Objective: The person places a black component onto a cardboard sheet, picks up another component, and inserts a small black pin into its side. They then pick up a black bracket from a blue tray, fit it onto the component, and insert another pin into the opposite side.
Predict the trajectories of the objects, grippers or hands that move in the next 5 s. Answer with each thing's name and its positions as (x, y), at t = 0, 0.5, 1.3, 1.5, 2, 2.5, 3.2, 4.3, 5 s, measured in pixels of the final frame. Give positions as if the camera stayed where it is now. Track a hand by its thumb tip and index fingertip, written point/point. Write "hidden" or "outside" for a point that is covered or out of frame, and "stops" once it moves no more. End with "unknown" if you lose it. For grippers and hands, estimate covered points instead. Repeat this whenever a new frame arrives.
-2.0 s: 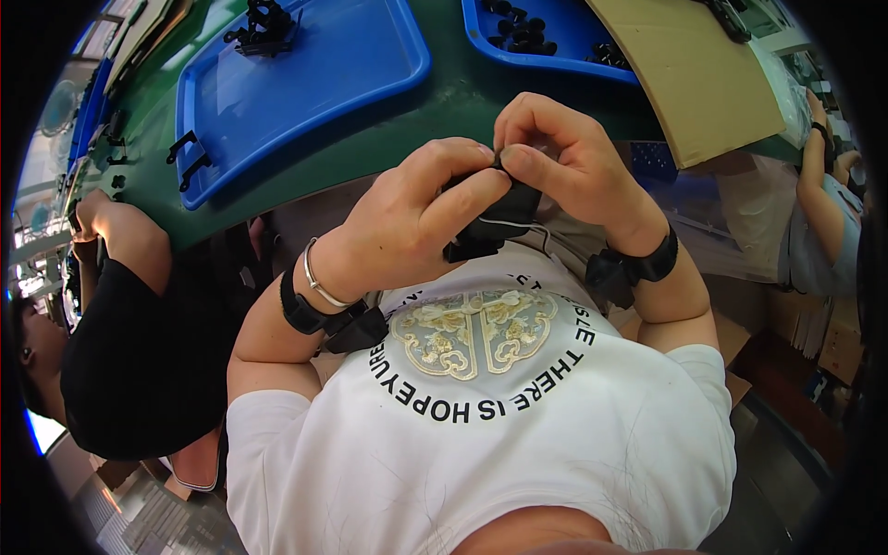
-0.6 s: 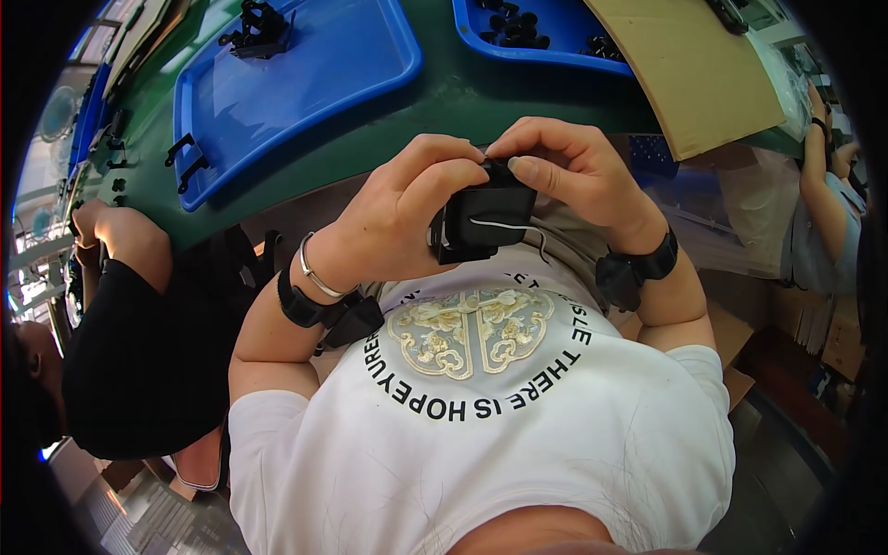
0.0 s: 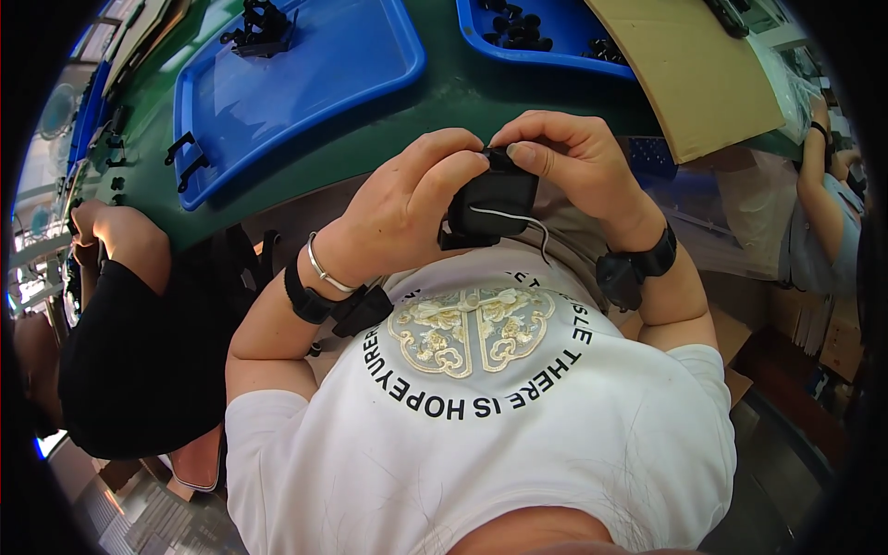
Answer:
black component with bracket and white wire: (494, 198) (497, 219) (499, 207) (499, 208) (510, 221) (509, 210) (512, 206) (510, 228) (517, 233)
small black knob pin: (498, 155) (499, 176) (497, 161) (502, 161) hidden hidden hidden (525, 181) hidden
left hand: (478, 230)/(488, 164) (478, 241)/(494, 185) (470, 216)/(496, 178) (470, 213)/(499, 179) (477, 222)/(518, 191) (473, 214)/(517, 184) (476, 211)/(521, 174) (480, 225)/(520, 197) (484, 243)/(530, 195)
right hand: (514, 156)/(499, 144) (514, 182)/(493, 154) (514, 164)/(508, 148) (519, 168)/(519, 151) (521, 167)/(530, 164) (521, 160)/(529, 154) (535, 157)/(541, 150) (540, 192)/(519, 172) (546, 195)/(525, 175)

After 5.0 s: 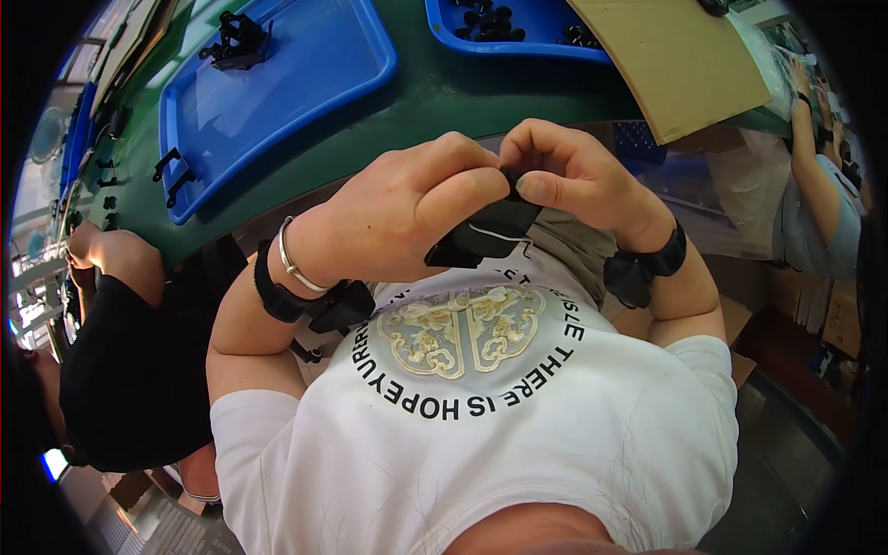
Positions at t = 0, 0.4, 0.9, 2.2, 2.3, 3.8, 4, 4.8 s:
black component with bracket and white wire: (493, 225) (443, 197) (401, 125) (396, 115) (394, 114) (417, 132) (419, 127) (402, 118)
left hand: (462, 237)/(501, 186) (423, 235)/(459, 137) (391, 121)/(338, 54) (435, 107)/(353, 53) (433, 106)/(351, 53) (395, 80)/(360, 45) (332, 90)/(352, 64) (424, 89)/(364, 28)
right hand: (519, 185)/(499, 167) (485, 188)/(456, 149) (439, 150)/(435, 98) (437, 106)/(425, 82) (437, 104)/(423, 82) (465, 102)/(437, 80) (473, 101)/(449, 77) (465, 119)/(446, 80)

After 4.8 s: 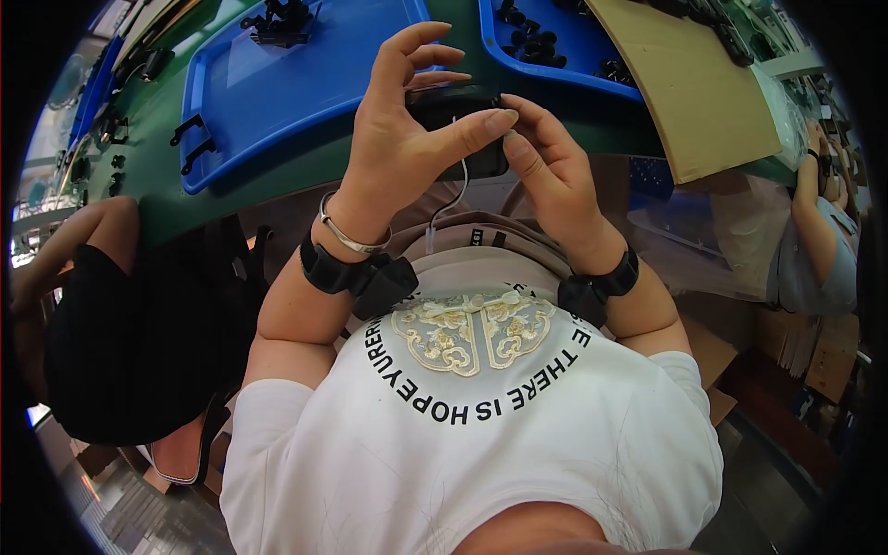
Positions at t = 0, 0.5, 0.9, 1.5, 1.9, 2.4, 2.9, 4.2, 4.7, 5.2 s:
black component with bracket and white wire: (458, 125) (441, 168) (446, 170) (447, 171) (450, 176) (451, 177) (446, 172) (464, 172) (455, 179) (475, 165)
left hand: (492, 101)/(436, 28) (435, 158)/(448, 76) (430, 162)/(429, 96) (441, 160)/(433, 94) (460, 180)/(434, 114) (465, 188)/(429, 122) (451, 158)/(410, 106) (465, 157)/(445, 106) (456, 157)/(438, 104) (457, 104)/(480, 68)
right hand: (517, 137)/(499, 96) (499, 141)/(467, 116) (497, 146)/(464, 122) (515, 147)/(475, 128) (501, 159)/(473, 129) (501, 158)/(469, 136) (500, 150)/(469, 140) (519, 152)/(485, 137) (517, 150)/(474, 140) (531, 146)/(492, 129)

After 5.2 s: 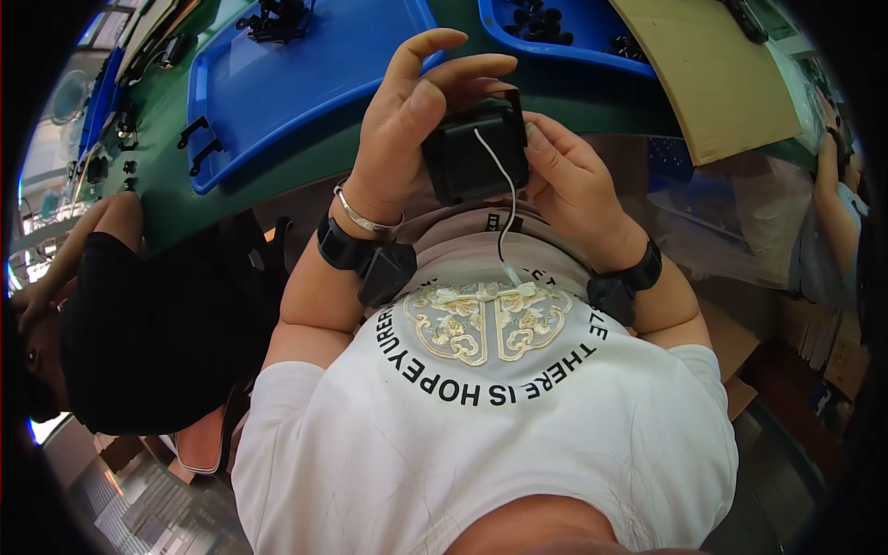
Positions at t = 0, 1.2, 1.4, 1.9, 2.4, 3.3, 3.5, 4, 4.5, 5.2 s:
black component with bracket and white wire: (476, 150) (502, 108) (493, 101) (467, 56) outside outside stops
left hand: (442, 89)/(470, 50) (451, 107)/(456, 95) (440, 96)/(460, 105) (419, 63)/(438, 76) outside (507, 20)/outside (510, 23)/outside (510, 50)/outside (483, 14)/outside (478, 10)/outside
right hand: (532, 128)/(492, 112) (567, 106)/(524, 89) (559, 100)/(516, 83) (543, 48)/(492, 40) outside outside outside (665, 9)/outside (598, 2)/outside outside

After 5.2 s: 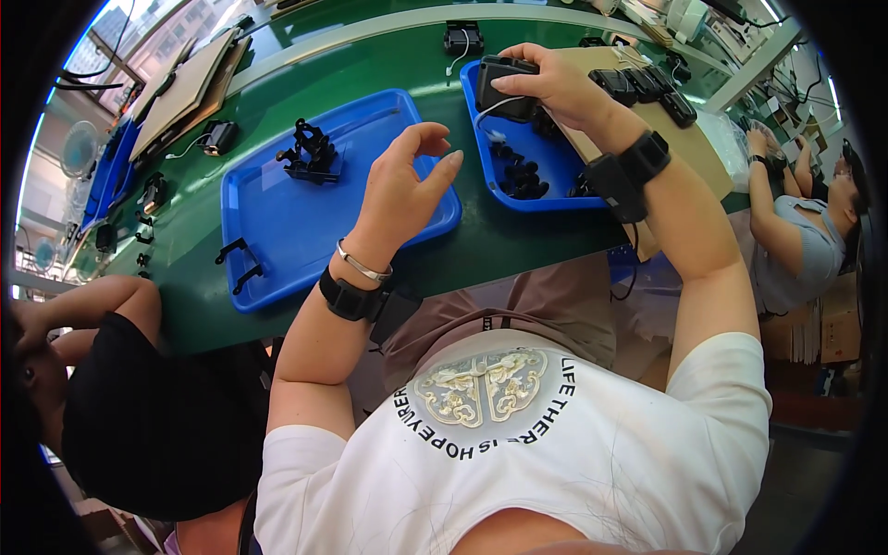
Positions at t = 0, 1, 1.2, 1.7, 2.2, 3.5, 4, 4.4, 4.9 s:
black component with white wire: (506, 87) (379, 272) (366, 281) (351, 298) (356, 290) (405, 270) (385, 255) (411, 259) (414, 274)
black U-shaped bracket: hidden hidden (312, 159) (361, 178) (430, 217) (451, 259) (416, 277) (435, 293) (440, 311)
left hand: (461, 161)/(445, 134) (376, 268)/(369, 213) (352, 274)/(357, 235) (341, 290)/(344, 253) (327, 286)/(341, 245) (388, 262)/(390, 237) (385, 258)/(352, 229) (410, 268)/(380, 229) (420, 288)/(388, 241)
right hand: (498, 91)/(495, 67) (351, 219)/(358, 198) (318, 166)/(321, 149) (365, 193)/(368, 165) (437, 212)/(432, 205) (451, 253)/(439, 257) (418, 283)/(416, 269) (489, 118)/(481, 108) (495, 116)/(485, 110)

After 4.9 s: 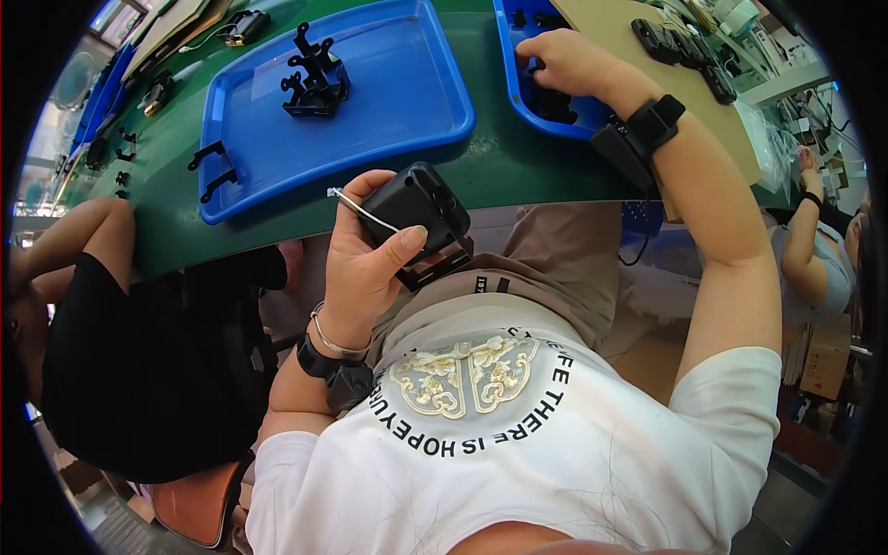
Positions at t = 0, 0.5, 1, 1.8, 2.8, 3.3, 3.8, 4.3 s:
black component with white wire: (413, 212) (420, 212) (429, 225) (437, 238) (435, 228) (441, 233) (434, 227) (432, 221)
black U-shaped bracket: (437, 266) (440, 265) (448, 283) (448, 292) (447, 283) (456, 283) (449, 280) (449, 277)
small black knob pin: hidden hidden (499, 224) (484, 244) (483, 223) (493, 234) (485, 227) (481, 222)
left hand: (418, 234)/(391, 174) (426, 233)/(401, 176) (439, 248)/(413, 182) (455, 259)/(433, 194) (457, 249)/(428, 190) (460, 258)/(432, 191) (456, 249)/(425, 184) (457, 247)/(426, 182)
right hand: (540, 69)/(529, 61) (548, 69)/(555, 63) (504, 242)/(500, 210) (486, 251)/(492, 229) (489, 230)/(489, 216) (490, 229)/(497, 235) (489, 225)/(491, 217) (483, 228)/(494, 226)

